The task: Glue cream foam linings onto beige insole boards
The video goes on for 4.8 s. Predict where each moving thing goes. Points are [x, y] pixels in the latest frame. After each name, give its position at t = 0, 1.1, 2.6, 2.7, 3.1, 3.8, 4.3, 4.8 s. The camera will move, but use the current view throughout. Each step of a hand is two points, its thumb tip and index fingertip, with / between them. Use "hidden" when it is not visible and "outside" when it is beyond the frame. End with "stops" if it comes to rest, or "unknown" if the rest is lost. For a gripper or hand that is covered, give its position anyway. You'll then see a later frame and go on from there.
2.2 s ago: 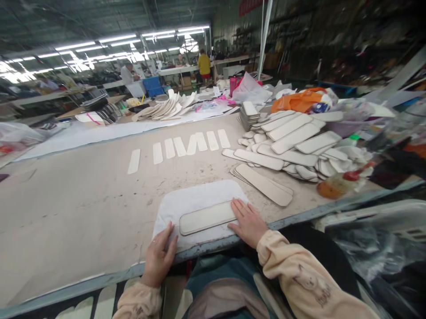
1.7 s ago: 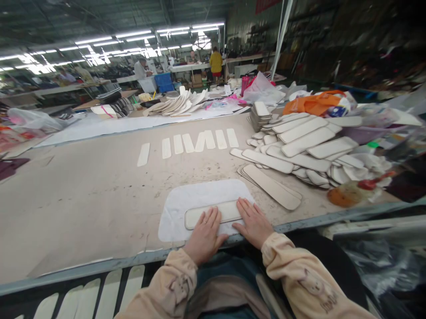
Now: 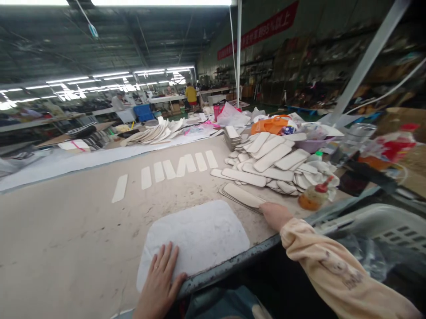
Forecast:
beige insole board: [246, 198] [195, 247] stops
cream foam lining: [120, 188] [121, 186] [172, 262] [180, 274] [197, 259] [198, 244] stops
left hand: [179, 273]/[178, 248] [121, 205]/[120, 203] unknown
right hand: [261, 210]/[260, 212] [221, 248]/[214, 235] [225, 236]/[220, 232] [227, 237]/[223, 242] [232, 236]/[231, 237] [227, 230]/[230, 228] stops

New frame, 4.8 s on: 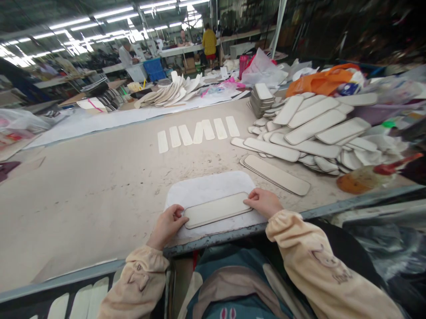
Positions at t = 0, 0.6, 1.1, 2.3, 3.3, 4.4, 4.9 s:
left hand: [186, 218]/[183, 212] [187, 219]/[188, 215] [187, 220]/[189, 217] [188, 222]/[188, 219] [235, 231]/[225, 207] [199, 234]/[197, 213] unknown
right hand: [247, 201]/[250, 200] [247, 202]/[250, 199] [246, 201]/[250, 199] [204, 233]/[206, 208] [234, 219]/[235, 198] [240, 212]/[243, 193] [256, 188]/[257, 195]

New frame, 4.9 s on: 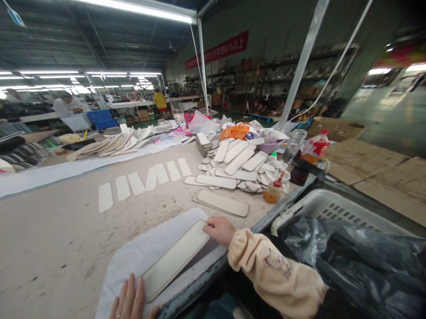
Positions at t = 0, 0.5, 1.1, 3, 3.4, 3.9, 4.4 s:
beige insole board: [176, 261] [214, 183] stops
cream foam lining: [176, 260] [214, 182] stops
beige insole board: [223, 203] [218, 202] [219, 205] [180, 256] [178, 262] stops
right hand: [207, 224]/[209, 230] [234, 214]/[235, 197] [231, 220]/[233, 209] [203, 251]/[197, 238] [202, 250]/[196, 237] [201, 253]/[195, 239] [200, 253]/[195, 239]

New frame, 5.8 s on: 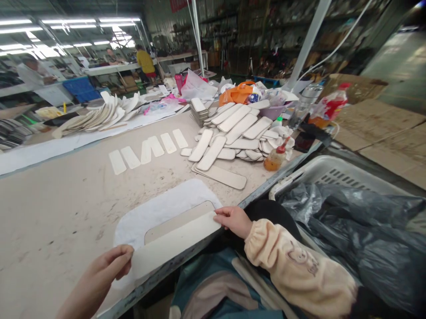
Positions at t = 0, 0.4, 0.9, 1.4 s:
cream foam lining: [175, 243] [179, 225] stops
left hand: [133, 252]/[129, 262] [146, 229]/[142, 241] [145, 235]/[147, 240] [139, 256]/[127, 234]
right hand: [214, 217]/[212, 216] [209, 208]/[213, 207] stops

